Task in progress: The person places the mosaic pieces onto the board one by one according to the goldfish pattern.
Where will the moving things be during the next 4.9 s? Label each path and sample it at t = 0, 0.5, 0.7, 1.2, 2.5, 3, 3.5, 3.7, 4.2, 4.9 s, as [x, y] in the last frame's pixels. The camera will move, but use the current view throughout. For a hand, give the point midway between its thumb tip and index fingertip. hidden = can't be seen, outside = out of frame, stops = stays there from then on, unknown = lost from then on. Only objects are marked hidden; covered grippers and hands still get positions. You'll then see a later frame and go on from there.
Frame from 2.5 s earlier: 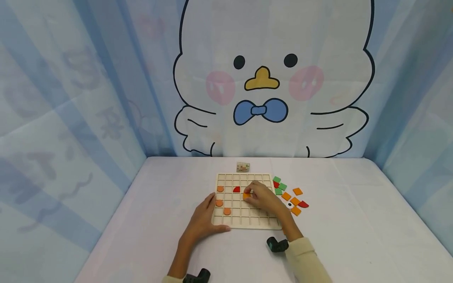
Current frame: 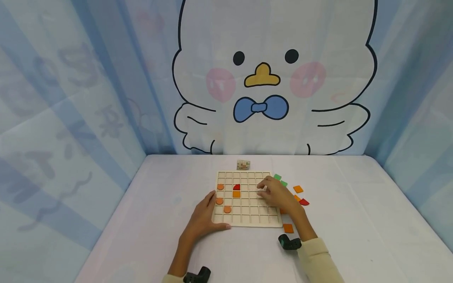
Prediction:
white eye tile: hidden hidden hidden [289, 201] [286, 198] [271, 199] [249, 200] [243, 200] [235, 200] [236, 201]
right hand: [259, 191] [284, 198] [288, 201] [289, 200] [287, 198] [272, 199] [251, 199] [245, 200] [237, 200] [237, 200]

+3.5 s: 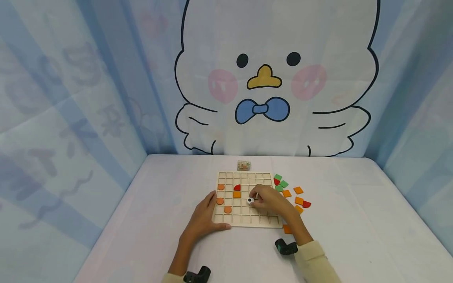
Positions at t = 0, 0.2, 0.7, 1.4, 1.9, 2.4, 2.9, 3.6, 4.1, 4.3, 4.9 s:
white eye tile: [250, 200] [243, 201] [235, 201] stops
right hand: [251, 200] [246, 201] [238, 201] [238, 201] [237, 201] [240, 200] [251, 197] [277, 195] [287, 194] [285, 190] [278, 182]

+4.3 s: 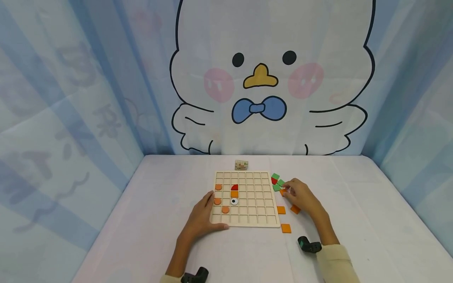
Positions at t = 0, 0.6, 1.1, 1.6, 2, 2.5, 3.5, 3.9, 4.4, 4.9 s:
red quarter-circle tile: [274, 181] [275, 180] [274, 180] [275, 182] [275, 184] [277, 184] [257, 198] [245, 204] [234, 208] [234, 208]
right hand: [283, 190] [276, 181] [276, 182] [277, 183] [277, 186] [278, 186] [258, 198] [247, 204] [236, 208] [236, 209]

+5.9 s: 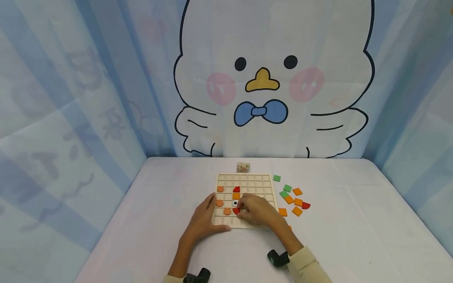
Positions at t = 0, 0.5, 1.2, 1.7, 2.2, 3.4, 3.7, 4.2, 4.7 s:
orange square tile: [289, 200] [289, 200] [289, 200] [289, 200] [289, 200] [288, 199] [284, 197] [265, 195] [251, 195]
right hand: [238, 211] [241, 210] [261, 199] [279, 198] [293, 200] [288, 199] [284, 198] [266, 196] [251, 195]

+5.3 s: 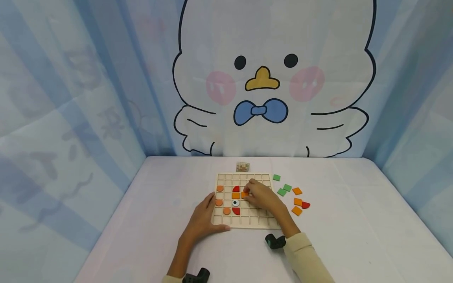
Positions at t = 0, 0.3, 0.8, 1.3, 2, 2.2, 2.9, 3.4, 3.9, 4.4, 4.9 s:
orange square tile: [297, 191] [297, 191] [297, 191] [297, 191] [297, 191] [297, 191] [297, 191] [297, 191] [297, 191] [296, 193] [287, 191]
right hand: [245, 195] [245, 195] [245, 196] [244, 195] [244, 196] [246, 195] [273, 190] [293, 191] [296, 191] [297, 194] [286, 191]

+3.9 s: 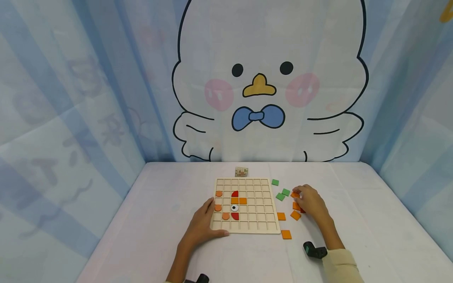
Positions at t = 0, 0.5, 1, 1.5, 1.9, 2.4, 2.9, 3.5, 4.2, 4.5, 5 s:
orange square tile: [295, 194] [294, 196] [286, 195] [266, 202] [252, 205] [243, 207] stops
right hand: [295, 195] [295, 197] [285, 195] [266, 202] [253, 205] [244, 207] [243, 207] [243, 208] [244, 207] [246, 205] [259, 202]

